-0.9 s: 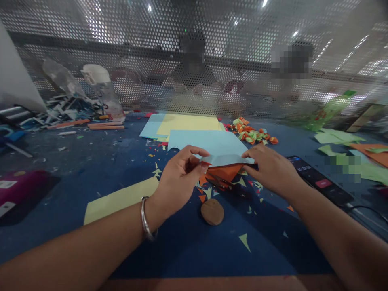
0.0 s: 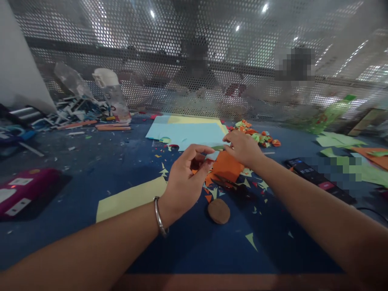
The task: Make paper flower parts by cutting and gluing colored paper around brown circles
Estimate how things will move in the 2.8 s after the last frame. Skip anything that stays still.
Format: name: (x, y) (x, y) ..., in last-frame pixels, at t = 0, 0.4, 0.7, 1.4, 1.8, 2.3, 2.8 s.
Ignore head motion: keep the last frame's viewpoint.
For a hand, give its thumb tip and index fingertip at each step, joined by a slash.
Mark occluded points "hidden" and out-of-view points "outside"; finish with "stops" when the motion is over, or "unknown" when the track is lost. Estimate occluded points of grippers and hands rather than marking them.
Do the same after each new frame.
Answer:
small blue and orange paper cutout: (212, 156) (216, 160) (218, 161) (220, 163) (219, 165) (218, 166) (223, 171)
left hand: (211, 162)/(213, 154) (215, 167)/(219, 158) (213, 169)/(214, 158) (218, 170)/(213, 163) (219, 172)/(214, 163) (216, 173)/(214, 174) (218, 174)/(220, 179)
right hand: (226, 145)/(223, 144) (220, 161)/(221, 166) (219, 165)/(221, 172) (218, 167)/(223, 170) (218, 169)/(223, 169) (217, 168)/(222, 170) (221, 167)/(226, 179)

